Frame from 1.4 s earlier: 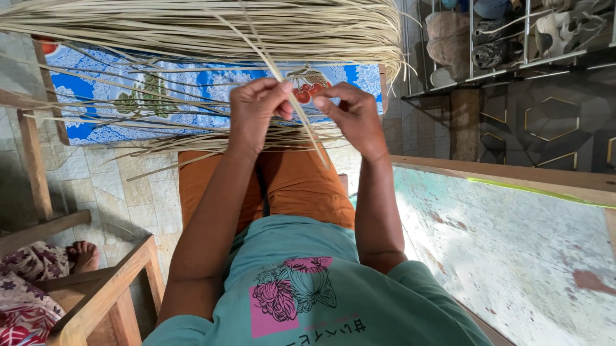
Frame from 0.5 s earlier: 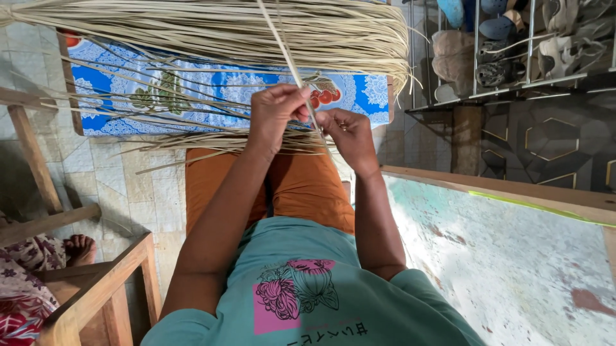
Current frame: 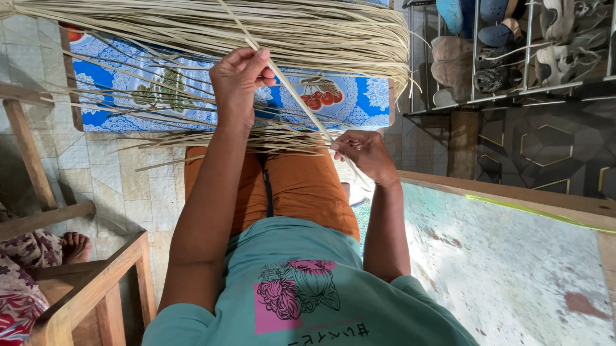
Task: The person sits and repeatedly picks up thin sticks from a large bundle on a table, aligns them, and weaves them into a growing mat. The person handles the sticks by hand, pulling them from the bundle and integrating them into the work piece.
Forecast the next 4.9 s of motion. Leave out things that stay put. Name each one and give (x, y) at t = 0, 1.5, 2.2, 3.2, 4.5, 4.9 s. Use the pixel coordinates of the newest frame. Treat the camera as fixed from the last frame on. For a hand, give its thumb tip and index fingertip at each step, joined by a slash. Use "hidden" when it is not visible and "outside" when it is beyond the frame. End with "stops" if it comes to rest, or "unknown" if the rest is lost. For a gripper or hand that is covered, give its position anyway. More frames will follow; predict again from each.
pair of thin dried straw strips: (289, 86) (291, 77) (286, 105) (243, 94) (210, 98) (212, 105)
left hand: (268, 53)/(267, 53) (285, 58)/(285, 57) (327, 120)/(326, 121) (156, 65)/(163, 71) (259, 96)/(264, 81) (271, 120)/(280, 104)
right hand: (332, 145)/(334, 150) (339, 115)/(335, 87) (319, 122)/(317, 132) (382, 125)/(382, 122) (391, 102)/(386, 91) (338, 83)/(336, 76)

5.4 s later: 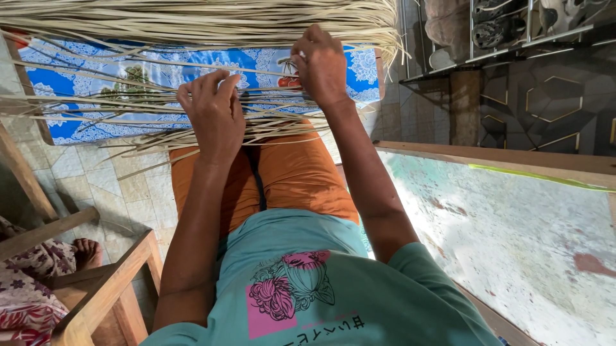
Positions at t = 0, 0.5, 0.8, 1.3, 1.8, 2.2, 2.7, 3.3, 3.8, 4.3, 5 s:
long thin dried straw strips: (322, 50) (309, 51) (287, 95) (270, 84) (293, 89) (297, 87) (266, 93) (292, 91) (286, 96) (289, 105) (251, 92)
left hand: (233, 91)/(239, 78) (279, 82)/(265, 108) (299, 105)/(301, 89) (277, 98)/(282, 91) (300, 92)/(300, 95) (310, 93)/(308, 101) (217, 38)/(218, 38) (297, 82)/(297, 90) (271, 62)/(271, 72) (265, 59)/(269, 73) (184, 28)/(190, 41)
right hand: (296, 52)/(296, 55) (326, 60)/(319, 61) (290, 106)/(289, 106) (299, 133)/(297, 136) (311, 115)/(308, 113) (304, 112)/(299, 124) (317, 138)/(315, 148) (300, 129)/(296, 127) (318, 147)/(321, 153) (328, 135)/(314, 126) (287, 122)/(280, 137)

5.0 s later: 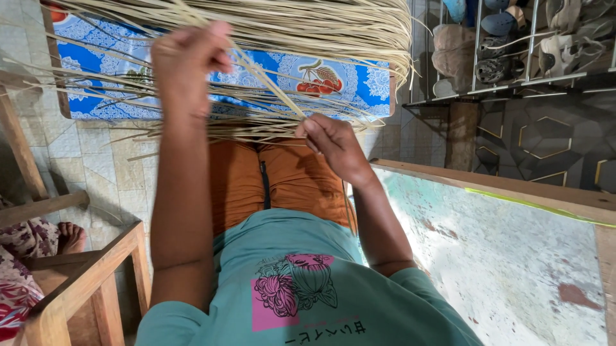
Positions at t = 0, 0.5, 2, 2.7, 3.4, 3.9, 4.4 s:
long thin dried straw strips: (277, 92) (295, 83) (246, 92) (288, 95) hidden hidden hidden
thin pale straw strips: hidden hidden hidden hidden (251, 55) (307, 81) (308, 79)
left hand: (225, 26)/(227, 38) (321, 89)/(322, 94) (322, 94)/(332, 92) (261, 72)/(262, 86) (279, 82)/(278, 83) (300, 78)/(302, 76) (306, 63)/(301, 72)
right hand: (307, 125)/(297, 138) (311, 100)/(297, 118) (338, 102)/(338, 106) (373, 122)/(373, 124) (321, 85)/(316, 91) (326, 87)/(323, 94) (314, 85)/(313, 81)

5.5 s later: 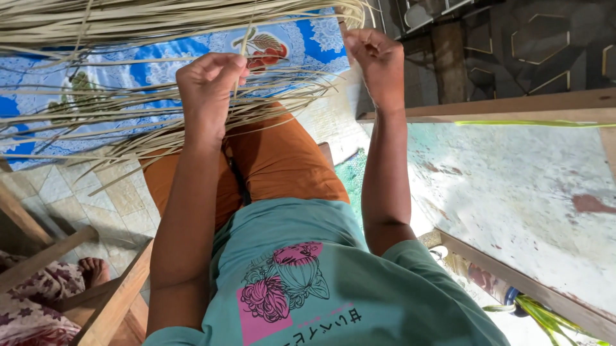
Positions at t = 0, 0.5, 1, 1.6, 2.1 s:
thin pale straw strips: (243, 56) (249, 55) (280, 58) (251, 55) (244, 56)
left hand: (246, 57)/(245, 62) (250, 63)/(252, 66) (280, 71)/(280, 68) (246, 73)/(249, 69) (240, 78)/(243, 71)
right hand: (348, 39)/(341, 40) (321, 66)/(323, 68) (301, 64)/(300, 66) (268, 73)/(263, 67) (251, 71)/(248, 68)

